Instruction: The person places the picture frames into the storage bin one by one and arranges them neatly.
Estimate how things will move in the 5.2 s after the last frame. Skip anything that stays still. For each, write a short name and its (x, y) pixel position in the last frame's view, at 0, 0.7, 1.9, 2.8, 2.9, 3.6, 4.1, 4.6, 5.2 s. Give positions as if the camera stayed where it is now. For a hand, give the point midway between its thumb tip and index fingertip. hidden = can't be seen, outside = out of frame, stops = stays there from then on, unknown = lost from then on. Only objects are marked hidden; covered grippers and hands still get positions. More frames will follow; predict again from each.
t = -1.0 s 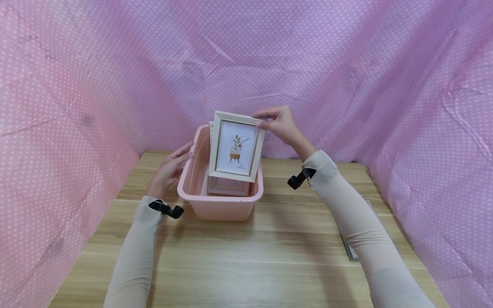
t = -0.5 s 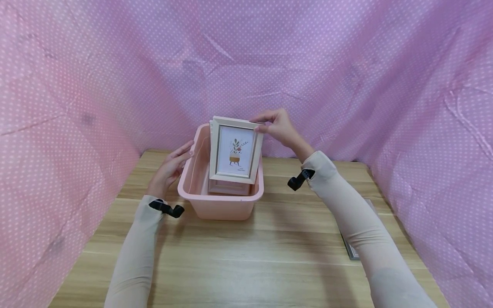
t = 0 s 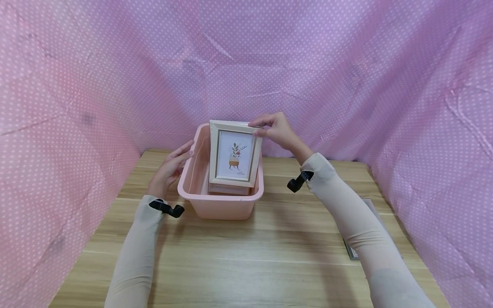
cream wooden picture frame: (235, 155) (234, 160) (233, 168) (231, 173) stops
right hand: (250, 129) (248, 135) (245, 146) (242, 154) stops

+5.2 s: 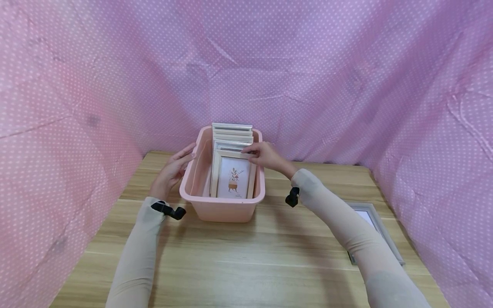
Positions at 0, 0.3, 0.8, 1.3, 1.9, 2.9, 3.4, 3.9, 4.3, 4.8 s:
right hand: (243, 156) (244, 155) (246, 155) (257, 154) (290, 165) (343, 195) (352, 206) stops

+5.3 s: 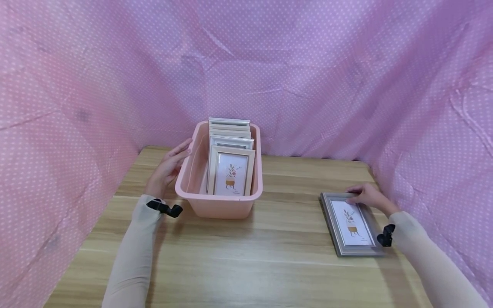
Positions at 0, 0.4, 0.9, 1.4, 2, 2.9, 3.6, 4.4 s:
gray picture frame: (351, 223) (337, 212) (334, 206) (328, 200) (327, 198) (319, 186) (312, 175) (307, 163)
right hand: (347, 199) (344, 186) (343, 180) (341, 173) (342, 171) (337, 160) (332, 151) (328, 136)

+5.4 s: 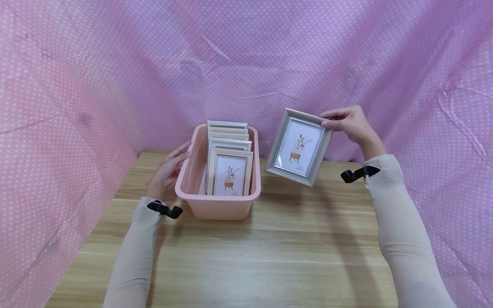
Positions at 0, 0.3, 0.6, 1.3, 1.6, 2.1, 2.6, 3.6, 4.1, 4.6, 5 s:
gray picture frame: (298, 147) (295, 143) (291, 139) (270, 136) (259, 135) (249, 139) (244, 140) (238, 149) (234, 156) (232, 160) (231, 166)
right hand: (320, 120) (318, 115) (315, 111) (294, 106) (284, 106) (272, 110) (267, 110) (259, 122) (252, 128) (249, 134) (244, 141)

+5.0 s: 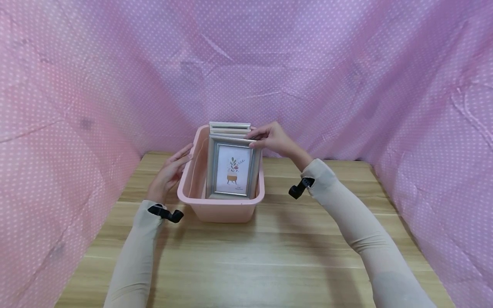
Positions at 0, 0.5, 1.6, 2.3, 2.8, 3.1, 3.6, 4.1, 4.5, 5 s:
gray picture frame: (233, 169) (232, 172) (229, 183) stops
right hand: (246, 142) (245, 147) (240, 164) stops

